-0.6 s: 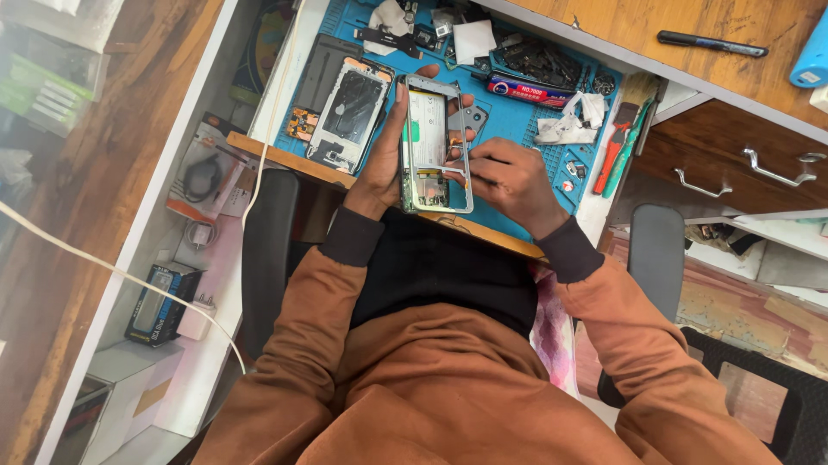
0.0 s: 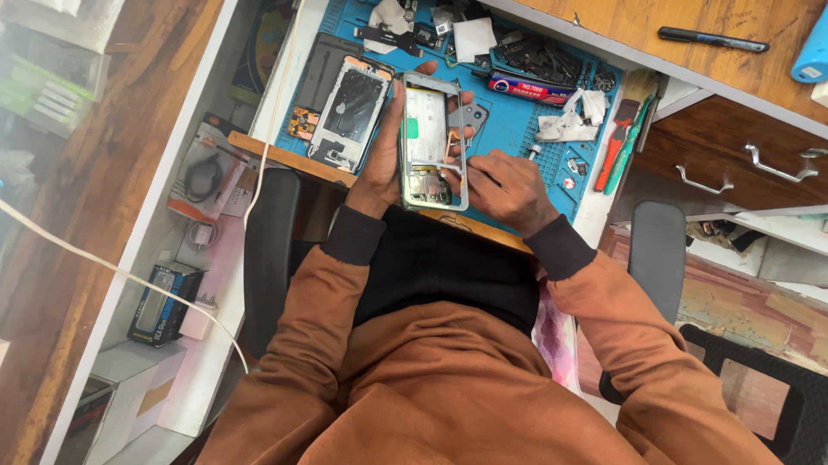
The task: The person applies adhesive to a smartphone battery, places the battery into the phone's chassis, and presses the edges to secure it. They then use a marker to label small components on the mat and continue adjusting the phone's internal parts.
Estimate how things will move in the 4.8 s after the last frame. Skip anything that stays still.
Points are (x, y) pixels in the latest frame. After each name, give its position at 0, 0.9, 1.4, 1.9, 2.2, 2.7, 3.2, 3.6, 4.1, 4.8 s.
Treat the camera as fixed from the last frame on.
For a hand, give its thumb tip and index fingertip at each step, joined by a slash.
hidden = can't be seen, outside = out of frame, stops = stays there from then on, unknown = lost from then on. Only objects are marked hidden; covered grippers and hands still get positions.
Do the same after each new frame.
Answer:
opened smartphone chassis with white battery: (427, 142) (394, 127) (348, 128) (350, 129) (350, 130) (353, 129) (355, 129) (373, 129) (399, 137) (388, 132)
thin hollow phone frame: (433, 142) (500, 73) (451, 129) (445, 142) stops
left hand: (391, 85)/(435, 66) (337, 83)/(381, 48) (287, 106)/(311, 65) (289, 109)/(312, 65) (290, 108)/(316, 67) (292, 107)/(319, 64) (297, 103)/(323, 65) (320, 92)/(350, 61) (361, 83)/(403, 72) (343, 81)/(384, 66)
right hand: (452, 174)/(465, 171) (511, 136)/(513, 126) (489, 143)/(479, 140) (485, 153)/(476, 150) (488, 154)/(476, 147) (486, 156)/(476, 144) (484, 160)/(470, 142) (483, 163)/(461, 140) (484, 160)/(458, 145) (468, 158)/(467, 141)

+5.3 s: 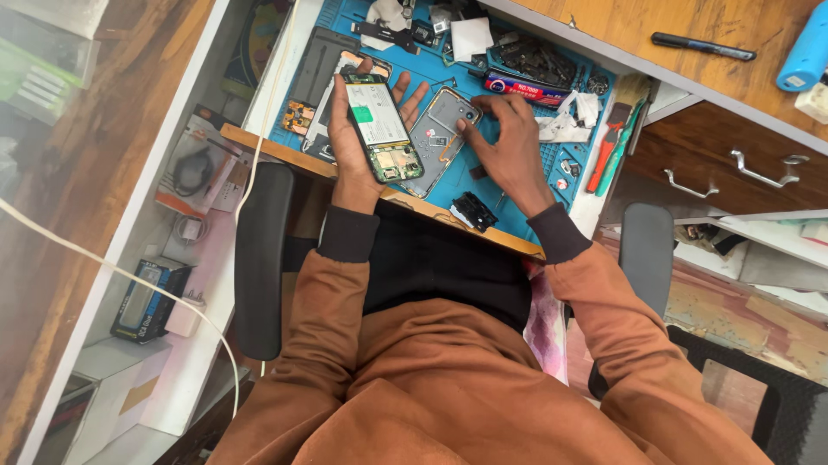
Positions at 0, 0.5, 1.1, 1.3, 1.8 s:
small black and silver motherboard cover: (474, 212) (474, 212) (493, 162) (487, 154) (488, 127)
left hand: (331, 80)/(372, 61) (328, 84)/(367, 61) (317, 87)/(356, 59) stops
right hand: (458, 126)/(474, 104) (473, 135)/(482, 113) (505, 165)/(488, 138) (499, 129)/(493, 115) (493, 110)/(495, 88)

